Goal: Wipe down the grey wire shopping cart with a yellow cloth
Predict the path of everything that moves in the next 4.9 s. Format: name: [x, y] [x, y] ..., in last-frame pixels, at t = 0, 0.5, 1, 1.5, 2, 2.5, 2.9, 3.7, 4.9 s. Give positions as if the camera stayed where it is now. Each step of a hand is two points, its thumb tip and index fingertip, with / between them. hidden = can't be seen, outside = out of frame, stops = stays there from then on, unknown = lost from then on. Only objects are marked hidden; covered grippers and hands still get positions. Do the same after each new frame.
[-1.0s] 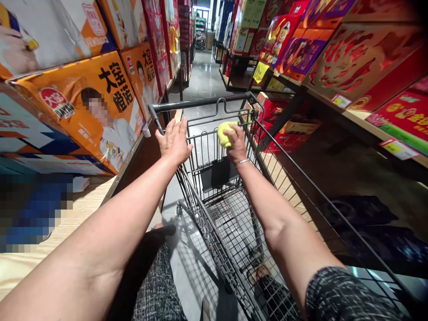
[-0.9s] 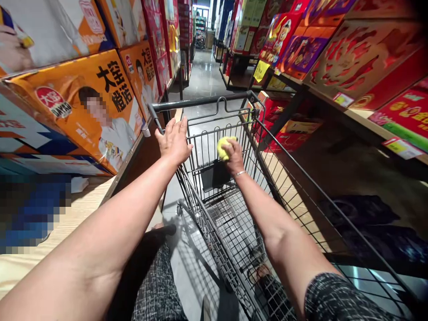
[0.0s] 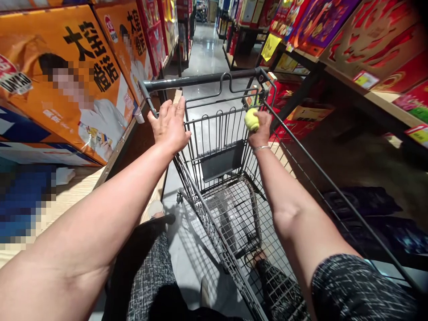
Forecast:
grey wire shopping cart: [234, 192] [234, 192] [241, 191] [248, 194] [254, 194] [255, 191] [255, 193] [254, 193] [256, 202]
yellow cloth: [252, 119] [244, 175] [254, 162] [231, 185] [207, 197] [210, 200] [242, 200] [258, 194] [224, 221]
left hand: [198, 130]/[186, 97] [200, 132]/[186, 96] [204, 132]/[188, 93] [200, 131]/[189, 91] [197, 124]/[187, 94] [214, 116]/[198, 97] [220, 131]/[205, 105] [214, 144]/[210, 123] [219, 149]/[217, 137]
right hand: [252, 130]/[252, 117] [249, 175]/[243, 170] [255, 161]/[250, 161] [235, 191]/[231, 181] [200, 203]/[203, 190] [209, 204]/[208, 197] [244, 207]/[236, 198] [256, 203]/[250, 204] [224, 230]/[219, 216]

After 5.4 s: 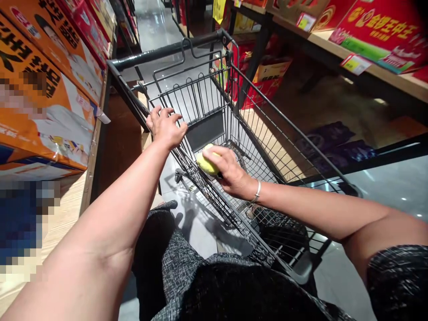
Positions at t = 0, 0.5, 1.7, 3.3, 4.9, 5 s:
grey wire shopping cart: [237, 160] [233, 157] [231, 153] [219, 147] [211, 160] [212, 160]
yellow cloth: [208, 161] hidden [261, 177] [256, 184] [218, 225] [225, 228]
left hand: [187, 121]/[184, 119] [185, 122]/[185, 119] [186, 113]/[182, 109] [191, 154]/[198, 141] [198, 160]/[202, 136] [196, 159]/[201, 136]

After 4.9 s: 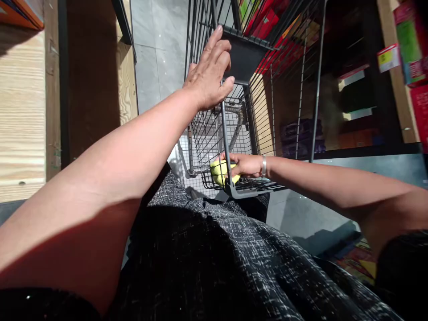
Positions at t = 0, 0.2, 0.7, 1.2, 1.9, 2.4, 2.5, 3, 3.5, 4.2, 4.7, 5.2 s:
grey wire shopping cart: [247, 98] [249, 98] [248, 103] [251, 101] [260, 81] [260, 97] [261, 99] [265, 111] [271, 121] [276, 114] [291, 102] [303, 97]
yellow cloth: [223, 171] [235, 172] [270, 173] [297, 173] [237, 179] [257, 163] [261, 160] [271, 178] [322, 151] [318, 100] [236, 108] [209, 122]
left hand: [236, 90]/[247, 61] [236, 88]/[247, 60] [234, 94]/[247, 65] [241, 97]/[252, 68] [228, 91]/[238, 73] [239, 95]/[239, 87] [242, 94]/[239, 88] [253, 104]/[238, 102] [291, 139]/[272, 120] [166, 56]/[138, 59] [184, 92]/[155, 80] unknown

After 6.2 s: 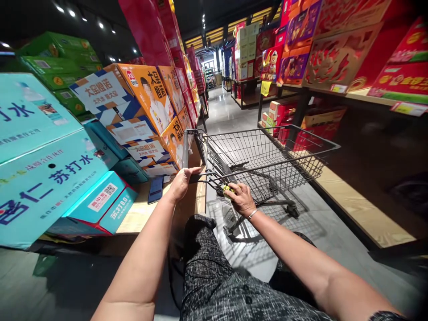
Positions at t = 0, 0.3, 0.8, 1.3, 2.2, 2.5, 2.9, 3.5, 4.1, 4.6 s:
yellow cloth: [229, 191] [202, 176] [233, 178] [201, 176] [182, 180] [207, 177] [182, 177] [230, 177] [252, 164] [237, 171]
left hand: [187, 168]/[201, 169] [188, 169]/[201, 168] [202, 184]/[201, 173] [196, 184]/[192, 166] [170, 165]/[186, 164] [180, 159]/[185, 158] [183, 163]/[187, 163] [188, 166]/[186, 169] [216, 182]/[216, 173] [219, 180]/[219, 181]
right hand: [229, 193]/[222, 192] [206, 182]/[198, 178] [234, 185]/[228, 178] [202, 183]/[197, 172] [187, 186]/[178, 179] [208, 183]/[201, 178] [183, 185]/[174, 185] [230, 182]/[223, 179] [249, 169]/[247, 161] [234, 177]/[234, 165]

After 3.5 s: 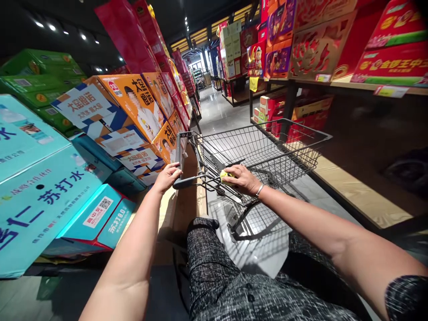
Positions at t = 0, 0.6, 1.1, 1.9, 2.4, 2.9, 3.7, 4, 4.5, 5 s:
yellow cloth: [226, 177] [246, 161] [232, 170] [246, 197] [234, 200] [240, 197] [249, 191] [239, 167] [288, 150] [239, 163]
left hand: [182, 170]/[181, 174] [212, 184]/[211, 175] [215, 181]/[215, 182] [211, 181]/[215, 178] [212, 181]/[215, 178] [213, 182]/[215, 177] [225, 183]/[221, 178] [226, 184]/[220, 180] [222, 185]/[221, 180] [219, 175]/[215, 174]
right hand: [226, 182]/[219, 180] [244, 166]/[241, 158] [230, 176]/[228, 164] [250, 202]/[242, 198] [236, 203]/[231, 202] unknown

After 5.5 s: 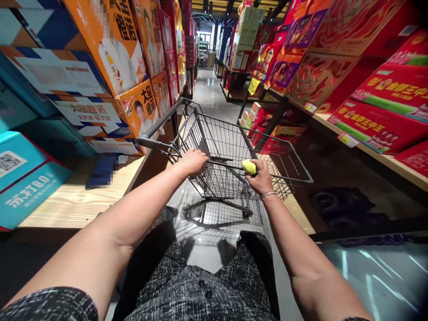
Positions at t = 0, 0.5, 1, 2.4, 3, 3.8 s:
yellow cloth: [249, 167] [216, 179] [231, 176] [240, 202] [220, 198] [292, 191]
left hand: [203, 166]/[205, 163] [211, 148]/[211, 164] [212, 154]/[210, 165] [206, 173]/[206, 168] [201, 171]/[208, 167] [205, 171]/[207, 168]
right hand: [247, 174]/[248, 161] [215, 188]/[207, 186] [228, 187]/[220, 183] [238, 209]/[232, 207] [219, 203]/[217, 203] [289, 200]/[288, 188]

